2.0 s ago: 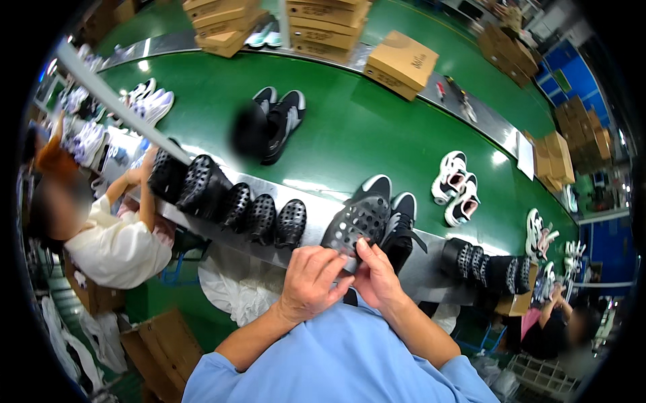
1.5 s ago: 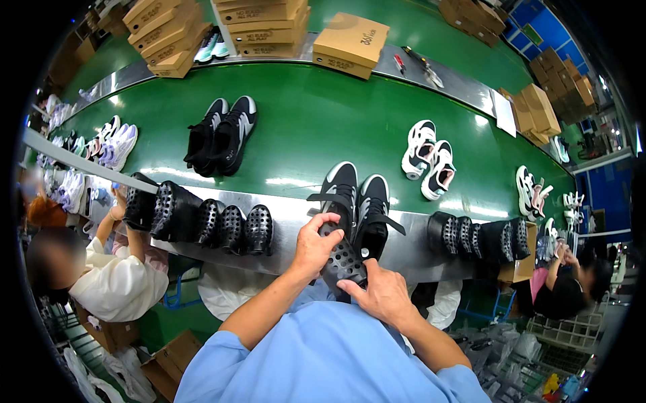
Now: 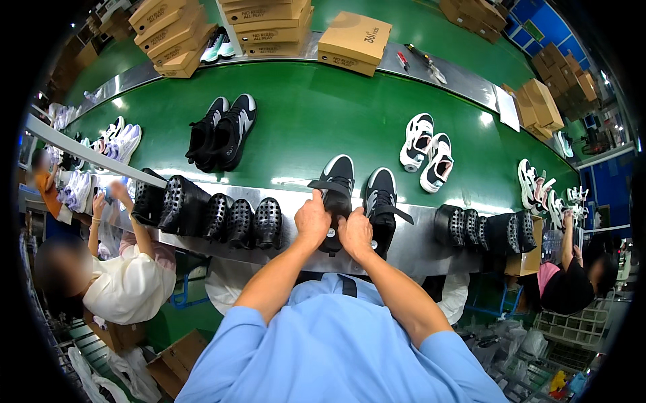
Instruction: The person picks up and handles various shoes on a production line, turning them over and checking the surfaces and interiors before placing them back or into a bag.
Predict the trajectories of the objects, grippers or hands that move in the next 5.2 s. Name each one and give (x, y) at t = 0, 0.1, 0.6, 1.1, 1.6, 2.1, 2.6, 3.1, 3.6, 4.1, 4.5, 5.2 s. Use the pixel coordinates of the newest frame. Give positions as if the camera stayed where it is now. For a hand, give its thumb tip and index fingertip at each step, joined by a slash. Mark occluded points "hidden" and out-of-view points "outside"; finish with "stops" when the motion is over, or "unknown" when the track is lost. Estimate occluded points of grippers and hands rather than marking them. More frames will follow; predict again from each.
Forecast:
black and grey strap sneaker (left foot): (336, 196) (335, 196) (341, 195) (342, 194) (366, 221) (364, 256) (362, 261) (352, 226) (349, 240) (351, 234) (349, 242) (348, 242)
left hand: (329, 214)/(318, 193) (325, 212)/(314, 197) (335, 224)/(331, 218) (330, 227)/(312, 207) (317, 223)/(335, 187) (320, 238)/(352, 212) (320, 243)/(352, 217) (311, 239)/(323, 200) (318, 237)/(343, 200) (316, 228)/(341, 195) (319, 233)/(341, 203) (319, 236)/(343, 205)
right hand: (340, 220)/(354, 216) (340, 219)/(355, 217) (337, 231)/(344, 235) (342, 227)/(351, 228) (398, 221)/(397, 210) (368, 235)/(372, 240) (352, 239)/(358, 241) (366, 227)/(370, 223) (359, 245)/(360, 234) (366, 234)/(371, 229) (360, 238)/(365, 236) (354, 235)/(357, 236)

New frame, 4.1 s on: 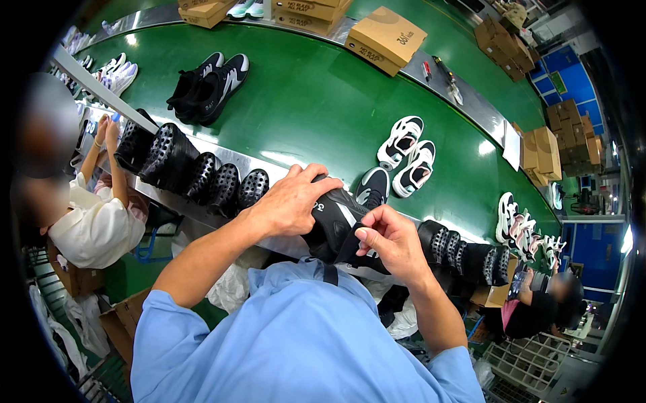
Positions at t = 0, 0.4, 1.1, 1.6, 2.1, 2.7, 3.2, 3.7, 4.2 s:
black and grey strap sneaker (left foot): (338, 228) (333, 235) (332, 235) (343, 207) (317, 193) (318, 188) (328, 194) stops
black and grey strap sneaker (right foot): (372, 189) (372, 189) (372, 189) (372, 189) (372, 189) (372, 189) (372, 189) (395, 217) (395, 226)
left hand: (304, 213)/(338, 185) (305, 219)/(336, 193) (305, 222)/(337, 196) (299, 231)/(295, 197) (302, 221)/(288, 209) (308, 207)/(312, 198) (311, 216)/(315, 205) (357, 236)/(341, 239) (351, 228)/(343, 236)
right hand: (355, 232)/(362, 229) (348, 234)/(352, 234) (342, 230)/(344, 231) (369, 216)/(373, 216) (321, 221)/(334, 218) (322, 217)/(332, 221) (368, 247)/(374, 251) (338, 244)/(338, 251) (368, 246)/(362, 247)

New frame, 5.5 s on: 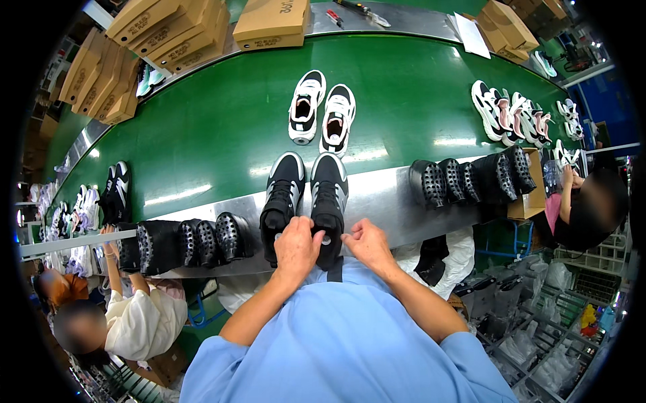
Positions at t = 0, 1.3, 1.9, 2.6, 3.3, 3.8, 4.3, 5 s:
black and grey strap sneaker (left foot): (282, 201) (283, 206) (287, 205) (282, 201) (198, 144) (176, 158) stops
black and grey strap sneaker (right foot): (328, 205) (317, 200) (321, 200) (327, 207) (226, 140) (207, 157) stops
pair of white and black sneakers: (322, 114) (322, 114) (322, 114) (322, 114) (322, 114) (302, 120) (280, 123) (243, 136)
left hand: (322, 232)/(316, 226) (320, 255)/(321, 242) (326, 258)/(327, 240) (309, 237)/(307, 223) (231, 168)/(235, 153) (291, 155)/(303, 140) (289, 153)/(282, 142) (332, 241)/(336, 220)
right hand: (347, 232)/(355, 230) (324, 226)/(326, 218) (340, 217)/(345, 201) (378, 186)/(377, 183) (403, 234)/(402, 232) (398, 242)/(396, 241) (386, 239)/(386, 238) outside

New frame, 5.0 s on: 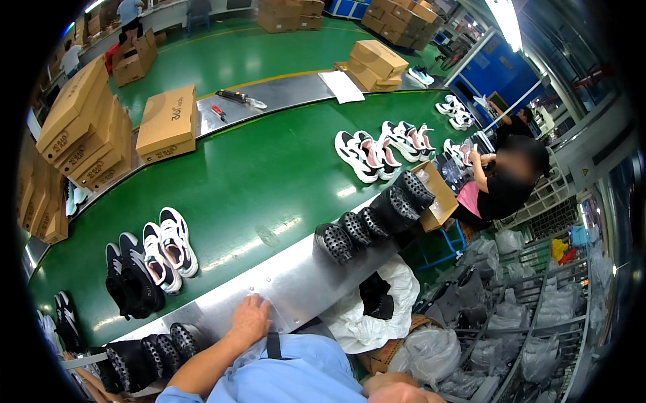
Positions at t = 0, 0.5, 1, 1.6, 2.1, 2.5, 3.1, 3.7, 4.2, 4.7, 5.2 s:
stack of black perforated shoe inserts: hidden hidden hidden (385, 300) (392, 301) (342, 320) (220, 367) (149, 370) (157, 375) hidden hidden
left hand: (270, 323)/(265, 304) (278, 334)/(278, 306) (288, 339)/(276, 307) (287, 330)/(277, 303) (281, 329)/(279, 303) (338, 353)/(324, 335) (225, 363)/(202, 378) (163, 371)/(139, 383) (175, 367)/(155, 377) (171, 386)/(159, 387) (323, 353)/(328, 348)
right hand: outside outside (366, 329)/(366, 326) (379, 304)/(399, 297) (393, 304)/(405, 292) (355, 326)/(349, 304) (226, 344)/(211, 330) (147, 364)/(137, 344) (156, 381)/(140, 364) outside (383, 337)/(381, 328)

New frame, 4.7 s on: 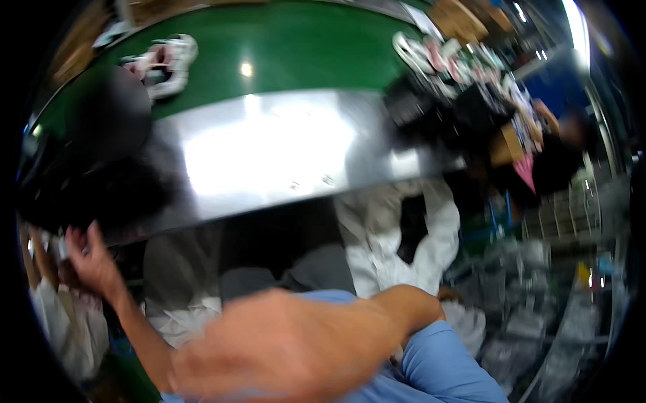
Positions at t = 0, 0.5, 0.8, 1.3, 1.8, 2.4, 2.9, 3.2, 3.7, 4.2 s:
white woven sack: (399, 237) (399, 237) (399, 237) (400, 241) (399, 237) (416, 231) (416, 231) (408, 235) (400, 233) (411, 236)
second stack of black shoe inserts: hidden hidden hidden hidden (401, 242) (434, 230) (419, 247) (428, 254) hidden hidden
left hand: (94, 224)/(79, 222) (354, 266)/(366, 257) (384, 281)/(397, 270) (354, 254)/(356, 250) (358, 231)/(358, 224) (415, 248)/(412, 233) (396, 255)/(389, 242) (376, 257)/(375, 252) (349, 233)/(349, 224) (358, 211)/(355, 189)
right hand: (224, 397)/(198, 380) (443, 270)/(443, 255) (367, 270)/(375, 255) (398, 240)/(407, 245) (385, 249)/(390, 239) (440, 246)/(433, 232) (414, 261)/(407, 253) (410, 266)/(429, 263) (402, 219)/(408, 203) (385, 224)/(389, 208)

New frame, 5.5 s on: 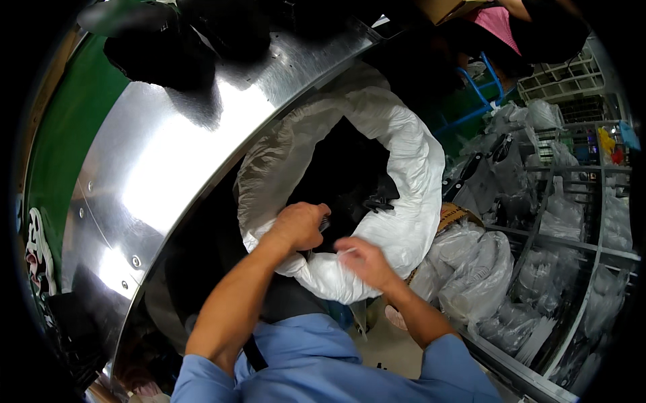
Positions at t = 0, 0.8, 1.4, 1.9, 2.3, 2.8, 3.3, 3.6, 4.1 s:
white woven sack: (341, 191) (324, 198) (318, 200) (321, 210) (329, 199) (329, 199) (331, 199) (337, 191) (333, 196)
third stack of black shoe inserts: hidden (299, 224) (294, 215) (315, 236) (323, 238) (316, 244) stops
left hand: (311, 235)/(321, 211) (254, 194)/(255, 185) (251, 196)/(253, 184) (252, 194)/(253, 182) (313, 196)/(312, 172) (305, 229)/(314, 213) (296, 170)/(286, 141) (288, 129)/(266, 120) (286, 131)/(270, 125)
right hand: (340, 259)/(341, 250) (293, 242)/(313, 216) (282, 228)/(286, 208) (309, 252)/(334, 236) (315, 255)/(339, 248) (304, 249)/(318, 237) (359, 149)/(360, 150) (371, 105)/(369, 97) (333, 141)/(324, 115)

